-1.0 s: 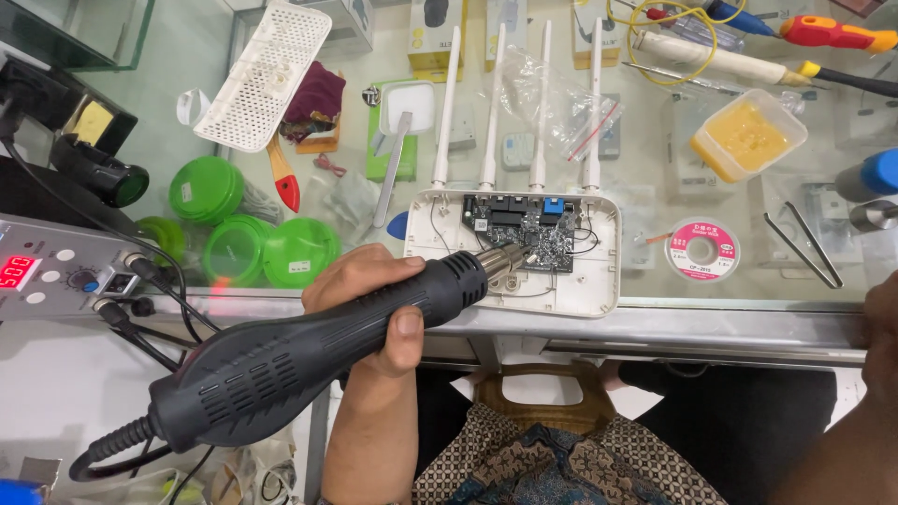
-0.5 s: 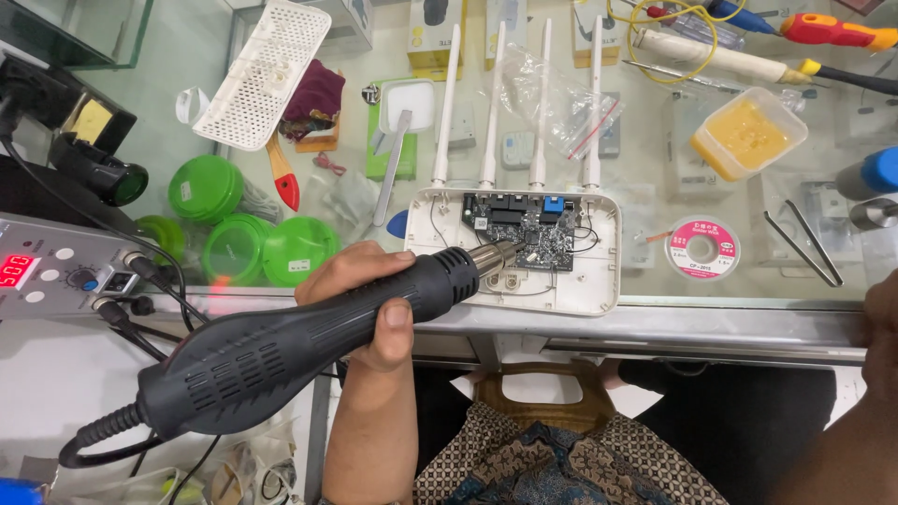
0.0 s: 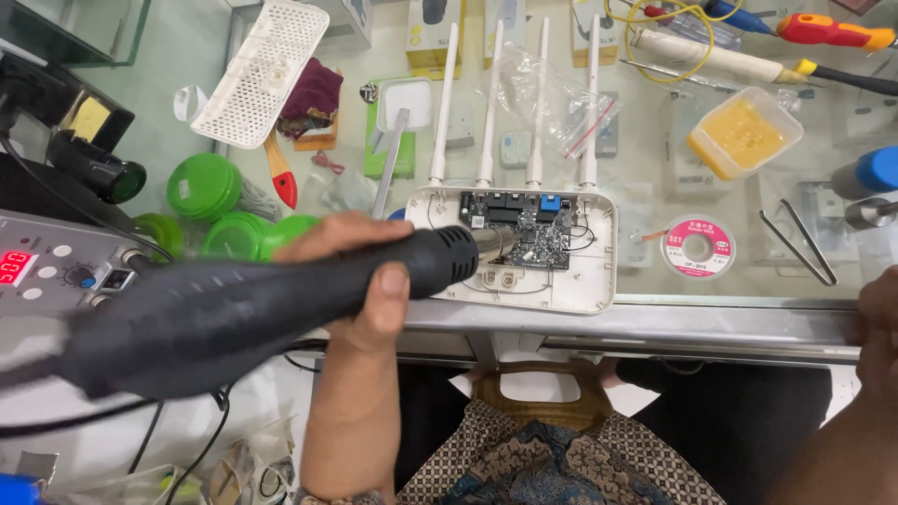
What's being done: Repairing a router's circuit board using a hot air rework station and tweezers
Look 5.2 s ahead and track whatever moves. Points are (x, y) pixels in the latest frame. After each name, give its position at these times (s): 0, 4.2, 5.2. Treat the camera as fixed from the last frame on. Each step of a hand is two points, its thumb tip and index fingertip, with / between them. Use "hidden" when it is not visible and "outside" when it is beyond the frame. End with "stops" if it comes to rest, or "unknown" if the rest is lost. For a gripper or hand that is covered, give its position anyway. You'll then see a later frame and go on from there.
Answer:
black hot air gun: (302, 297) (433, 52) (423, 54)
left hand: (398, 263)/(407, 228) (503, 88)/(475, 95) (493, 87)/(466, 97)
right hand: (884, 338)/(874, 336) (882, 329)/(882, 324) outside/(873, 319)

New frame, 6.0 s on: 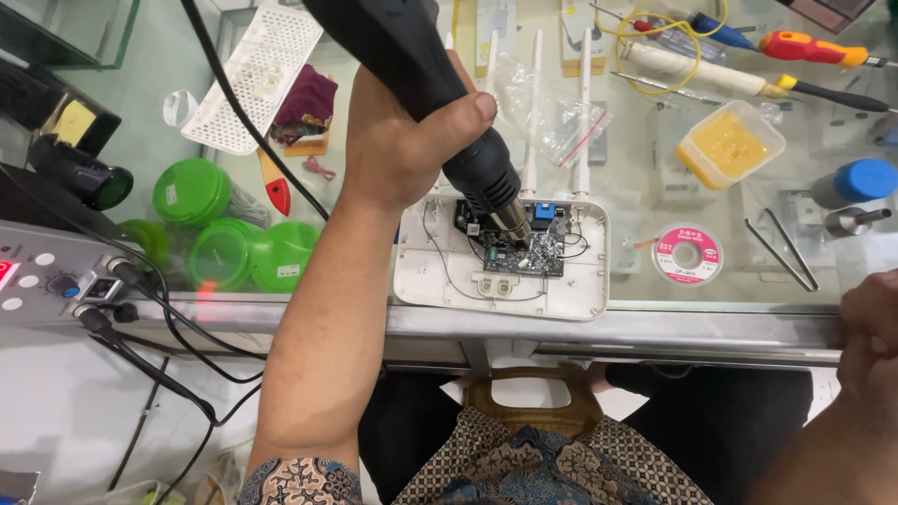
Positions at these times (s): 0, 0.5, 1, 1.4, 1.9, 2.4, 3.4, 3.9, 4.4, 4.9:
left hand: (490, 101)/(466, 105) (479, 96)/(457, 98) (481, 93)/(461, 91) (486, 98)/(467, 60) (490, 98)/(467, 89) (489, 102)/(466, 94) (487, 102)/(457, 89) (489, 106)/(468, 107) (483, 102)/(456, 105) (482, 98)/(452, 104)
right hand: (872, 353)/(882, 342) (882, 310)/(882, 283) (884, 315)/(883, 289) (888, 341)/(881, 306) outside/(878, 290) (869, 358)/(863, 342) (871, 356)/(871, 315) (887, 297)/(881, 288) (889, 347)/(872, 289) (877, 353)/(879, 289)

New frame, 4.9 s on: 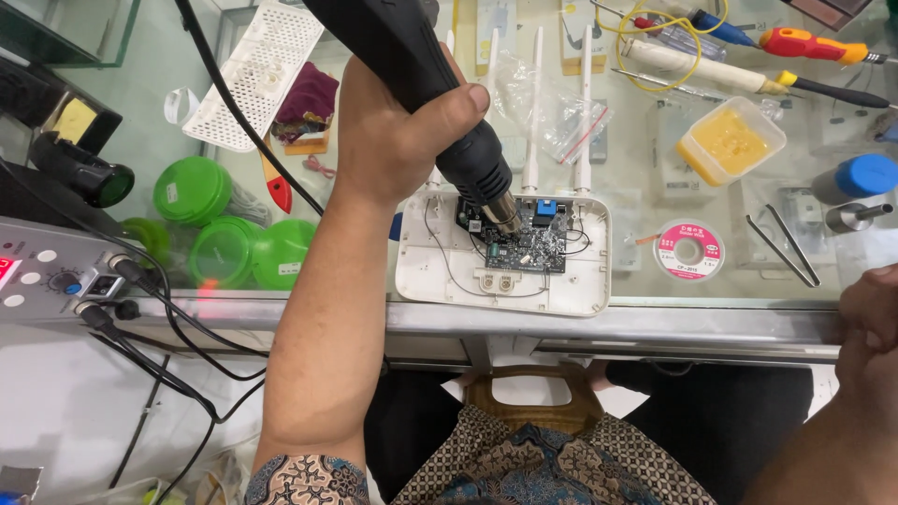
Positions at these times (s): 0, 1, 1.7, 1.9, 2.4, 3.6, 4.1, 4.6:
black hot air gun: (413, 63) (415, 65) (415, 66) (422, 69) (419, 70) (412, 70) (417, 72) (427, 77)
left hand: (483, 95)/(453, 101) (483, 95)/(455, 103) (482, 96)/(458, 100) (490, 99)/(466, 103) (488, 102)/(467, 103) (481, 97)/(453, 98) (487, 99)/(461, 99) (497, 108)/(474, 101)
right hand: (875, 350)/(877, 287) (863, 353)/(865, 336) (860, 359)/(867, 349) (865, 342)/(860, 343) (850, 343)/(849, 337) (862, 339)/(854, 335) (857, 335)/(850, 335) (847, 275)/(851, 257)

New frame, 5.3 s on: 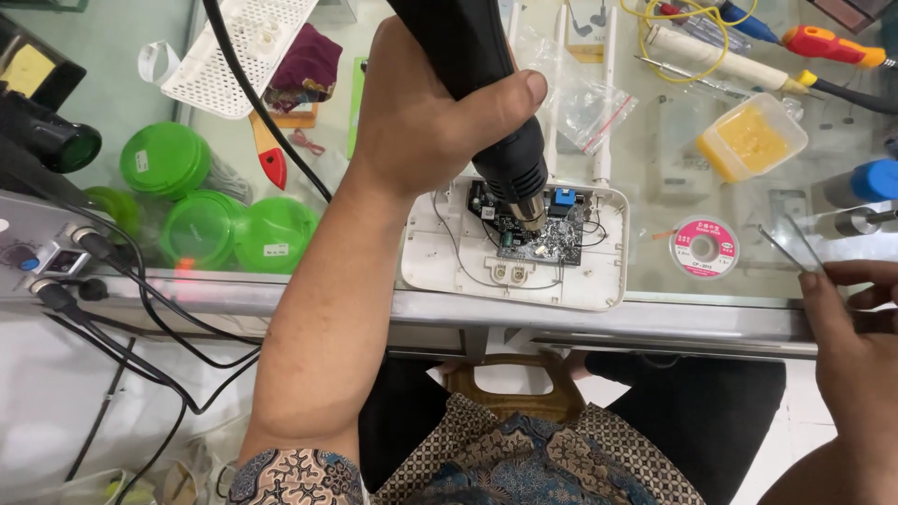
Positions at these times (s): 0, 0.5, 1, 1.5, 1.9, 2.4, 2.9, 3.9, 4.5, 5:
black hot air gun: (467, 52) (466, 57) (469, 58) (469, 55) (463, 55) (459, 57) (445, 50) (455, 53) (458, 58) (469, 65)
metal tweezers: (800, 255) (647, 228) (600, 231) (596, 229) (607, 217) (606, 157) (629, 128) (632, 127) (636, 124) (638, 121)
left hand: (538, 84)/(506, 84) (534, 83)/(499, 83) (538, 83)/(509, 81) (536, 82)/(508, 77) (530, 81)/(502, 78) (537, 81)/(509, 86) (531, 79)/(500, 93) (536, 82)/(505, 92) (539, 87)/(508, 92) (547, 98)/(517, 106)
right hand: (817, 274)/(825, 277) (665, 237)/(673, 220) (616, 238)/(617, 228) (615, 235)/(614, 224) (627, 226)/(633, 216) (602, 148)/(610, 138) (619, 113)/(628, 105) (620, 110)/(631, 106) (623, 109)/(634, 105) (627, 105)/(636, 99)

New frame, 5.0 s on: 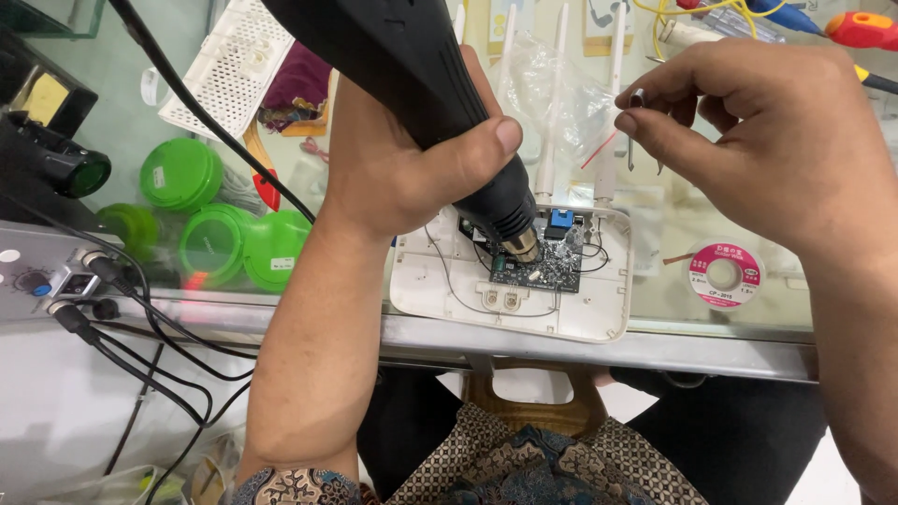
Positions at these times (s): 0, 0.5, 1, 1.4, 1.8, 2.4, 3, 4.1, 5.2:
black hot air gun: (428, 93) (426, 90) (410, 82) (420, 85) (415, 83) (426, 93) (425, 99) (418, 99) (428, 101)
metal tweezers: (644, 133) (647, 131) (648, 129) (649, 130) (648, 130) (638, 138) (574, 222) (554, 226) (631, 130)
left hand: (515, 128)/(488, 132) (517, 121)/(491, 128) (501, 111)/(476, 121) (509, 115)/(485, 124) (507, 114)/(480, 122) (514, 126)/(492, 128) (514, 131)/(490, 132) (506, 130)/(486, 134) (516, 138)/(501, 138)
right hand: (630, 116)/(639, 110) (629, 112)/(641, 108) (631, 109)/(644, 105) (630, 111)/(643, 106) (631, 109)/(644, 105) (619, 126)/(638, 126) (597, 229)/(594, 215) (560, 227)/(570, 220) (636, 111)/(677, 105)

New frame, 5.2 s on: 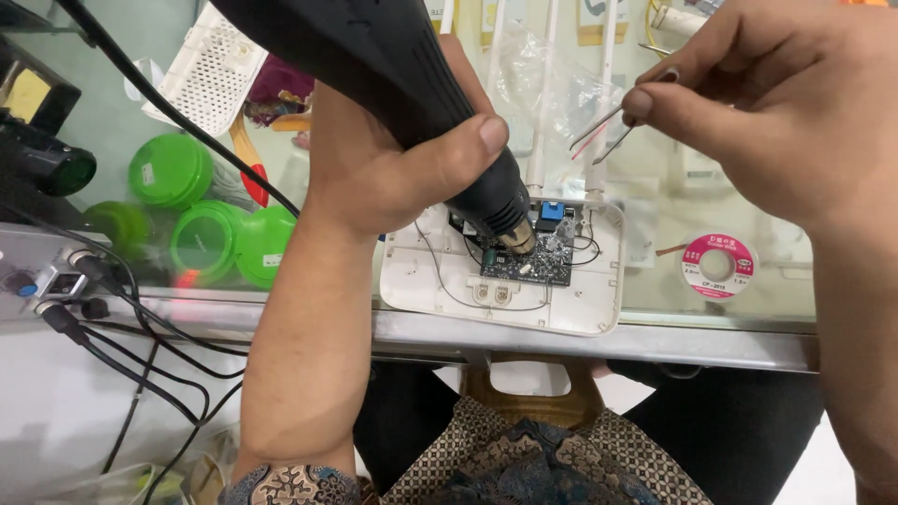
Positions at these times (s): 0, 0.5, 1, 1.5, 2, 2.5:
black hot air gun: (408, 91) (400, 89) (413, 95) (400, 89) (408, 91) (390, 78)
metal tweezers: (622, 119) (638, 100) (639, 97) (637, 100) (637, 100) (654, 82)
left hand: (499, 128)/(485, 129) (491, 123)/(472, 125) (502, 129)/(487, 131) (491, 123)/(471, 125) (498, 125)/(482, 129) (486, 113)/(464, 116)
right hand: (626, 100)/(668, 93) (646, 75)/(686, 70) (646, 72)/(682, 70) (646, 72)/(687, 71) (644, 73)/(684, 73) (670, 50)/(690, 49)

